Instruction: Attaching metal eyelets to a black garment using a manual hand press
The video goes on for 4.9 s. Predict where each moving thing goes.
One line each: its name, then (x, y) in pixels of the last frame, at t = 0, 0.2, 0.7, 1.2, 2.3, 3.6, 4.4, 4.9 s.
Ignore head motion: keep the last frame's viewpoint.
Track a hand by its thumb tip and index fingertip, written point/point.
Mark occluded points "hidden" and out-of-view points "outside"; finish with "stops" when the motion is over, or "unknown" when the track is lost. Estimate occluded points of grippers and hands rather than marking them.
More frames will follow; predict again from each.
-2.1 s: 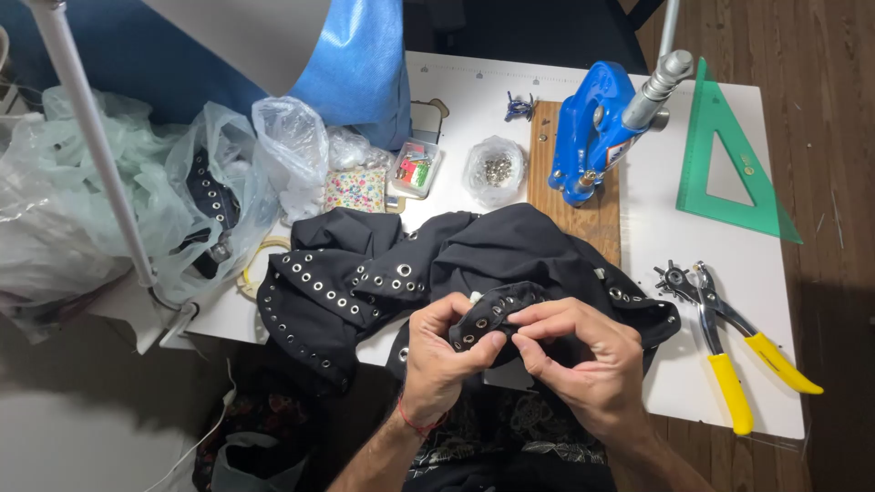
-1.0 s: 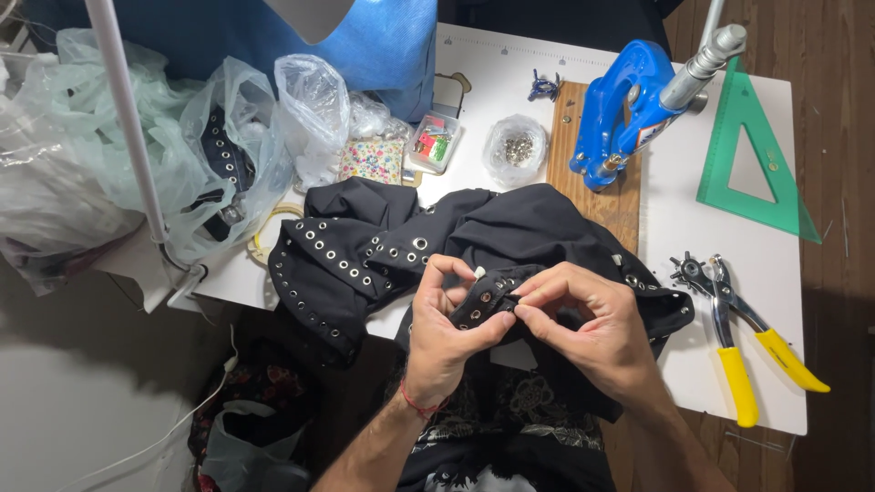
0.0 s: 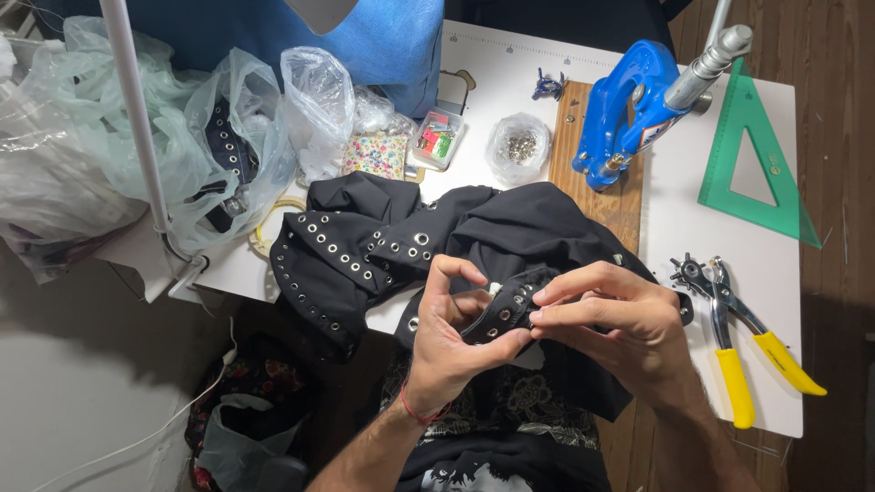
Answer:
black garment with eyelets: (472, 260) (471, 260) (472, 260) (473, 260) (480, 264) (526, 275) (545, 246) (542, 247)
left hand: (529, 335)/(481, 287) (526, 333)/(483, 290) (528, 333)/(483, 286) (530, 332)/(486, 284) (537, 335)/(492, 286) (613, 283)/(647, 206) (618, 158)/(613, 116) (612, 153)/(609, 127)
right hand: (539, 331)/(534, 319) (535, 329)/(537, 315) (545, 324)/(536, 319) (543, 327)/(543, 319) (553, 332)/(547, 331) (635, 291)/(679, 272) (632, 143)/(640, 138) (624, 145)/(636, 137)

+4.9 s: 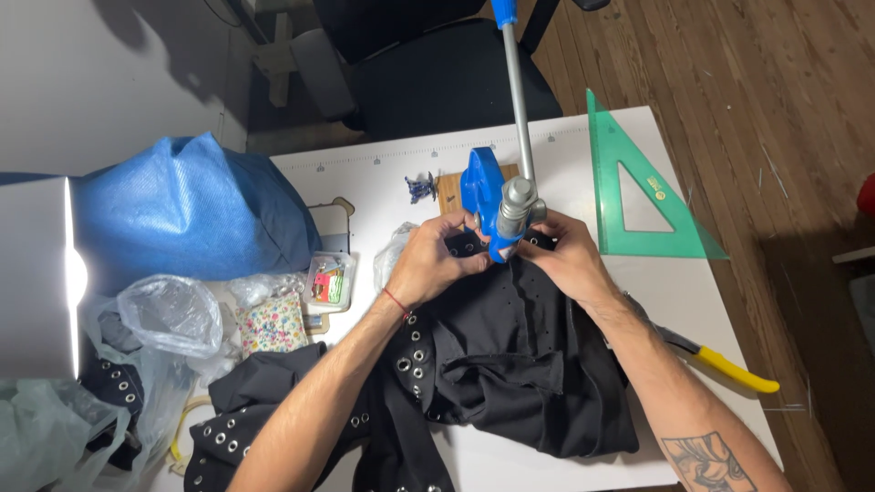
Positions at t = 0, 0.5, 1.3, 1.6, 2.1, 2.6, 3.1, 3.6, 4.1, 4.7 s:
press lever with blue grip: (515, 79) (515, 79) (515, 79) (515, 79) (511, 69) (564, 102) (604, 226) (599, 314) (641, 395) (526, 95)
left hand: (491, 259)/(480, 233) (505, 258)/(493, 243) (493, 266)/(489, 251) (500, 266)/(490, 250) (497, 271)/(489, 259) stops
right hand: (503, 241)/(512, 228) (500, 239)/(513, 224) (509, 247)/(520, 236) (508, 252)/(519, 229) outside outside (694, 50)/(633, 148) (705, 254)/(638, 289) (695, 391)/(604, 364) (531, 105)/(534, 65)

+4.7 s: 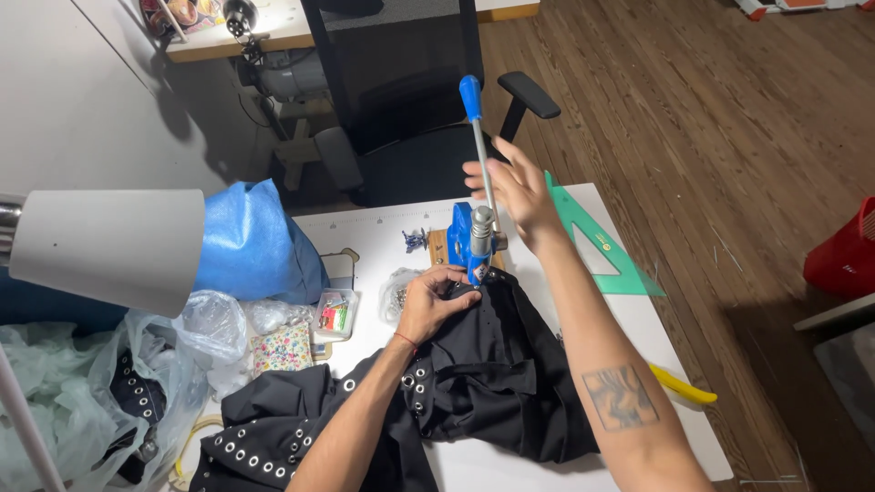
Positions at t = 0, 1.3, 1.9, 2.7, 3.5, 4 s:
black garment with eyelets: (451, 385) (408, 435) (409, 433) (409, 435) (406, 432) (392, 419)
press lever with blue grip: (481, 148) (464, 171) stops
left hand: (479, 299)/(470, 282) (492, 395)/(480, 318) (478, 395)/(471, 322) (468, 394)/(462, 345) (472, 392)/(467, 346) (486, 439)/(480, 378)
right hand: (490, 161)/(493, 140) (512, 363)/(523, 348) (529, 376)/(519, 344) (556, 365)/(542, 330) (549, 356)/(536, 327) (531, 383)/(512, 341)

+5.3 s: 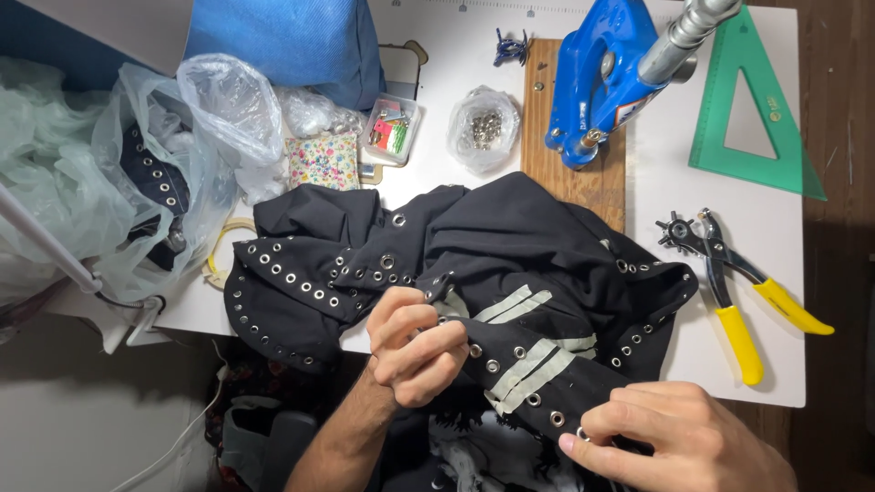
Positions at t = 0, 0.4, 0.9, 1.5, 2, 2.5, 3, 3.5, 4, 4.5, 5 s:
strip of masking tape: (536, 369) (536, 369) (536, 369) (536, 369) (536, 369) (536, 369) (528, 381) (529, 383) (523, 387) (577, 370) (634, 355)
left hand: (448, 325)/(439, 360) (415, 311)/(422, 341) (431, 332)/(459, 337) (418, 330)/(447, 341) (475, 359)/(479, 367) (454, 365)/(478, 380) (485, 358)/(480, 388) (465, 366)/(467, 395) (463, 366)/(454, 394) (437, 375)/(426, 412) (435, 383)/(419, 421)
right hand: (602, 475)/(567, 443) (514, 487)/(553, 487) (500, 485)/(532, 481) (506, 488)/(538, 487) (520, 487)/(546, 481) (497, 467)/(507, 436) (485, 423)/(499, 425) (503, 453)/(516, 448) (554, 392)/(565, 398) (636, 355)/(646, 362) (712, 330)/(728, 345)

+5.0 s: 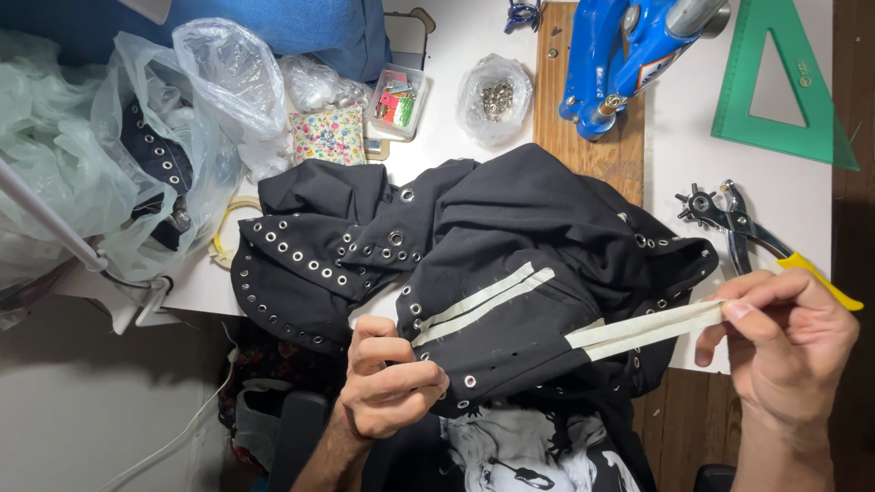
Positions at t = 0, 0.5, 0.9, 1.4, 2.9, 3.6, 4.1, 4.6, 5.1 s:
black garment with eyelets: (479, 262) (477, 260) (478, 261) (474, 268) (453, 256) stops
strip of masking tape: (645, 329) (691, 311) (687, 296) (847, 267) hidden hidden hidden hidden hidden
left hand: (439, 359)/(423, 396) (427, 357)/(404, 403) (426, 362)/(399, 401) (404, 350)/(407, 373) (647, 325)/(729, 159) outside (436, 137)/(434, 138) (429, 135)/(424, 132) (467, 116)/(454, 127)
right hand: (728, 303)/(745, 318) (802, 280)/(810, 292) (802, 261)/(814, 271) outside (695, 422)/(652, 319) outside (684, 246)/(667, 219) (496, 99)/(483, 106) (492, 105)/(481, 102)

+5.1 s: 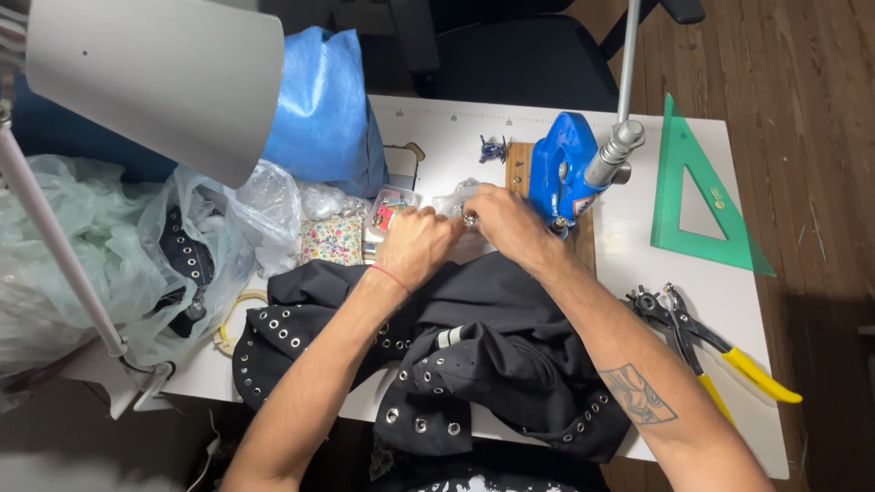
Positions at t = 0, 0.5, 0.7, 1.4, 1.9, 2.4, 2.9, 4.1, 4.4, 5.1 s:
small metal eyelet: hidden hidden hidden (465, 213) (470, 202) (490, 233) (554, 280) (605, 311) (607, 319) (715, 321)
left hand: (455, 233)/(444, 241) (455, 220)/(449, 226) (449, 218)/(447, 222) (458, 230)/(453, 218) (469, 208)/(468, 201) (489, 238)/(489, 229) (554, 292)/(551, 290) (613, 324)/(598, 327) (615, 338)/(601, 340) (741, 334)/(718, 324)
right hand: (476, 223)/(467, 220) (483, 222)/(472, 220) (480, 221)/(473, 220) (473, 216)/(469, 212) (473, 204)/(475, 193) (492, 235)/(494, 225) (555, 277)/(556, 262) (592, 311)/(596, 293) (595, 318)/(600, 298) (699, 320)/(703, 304)

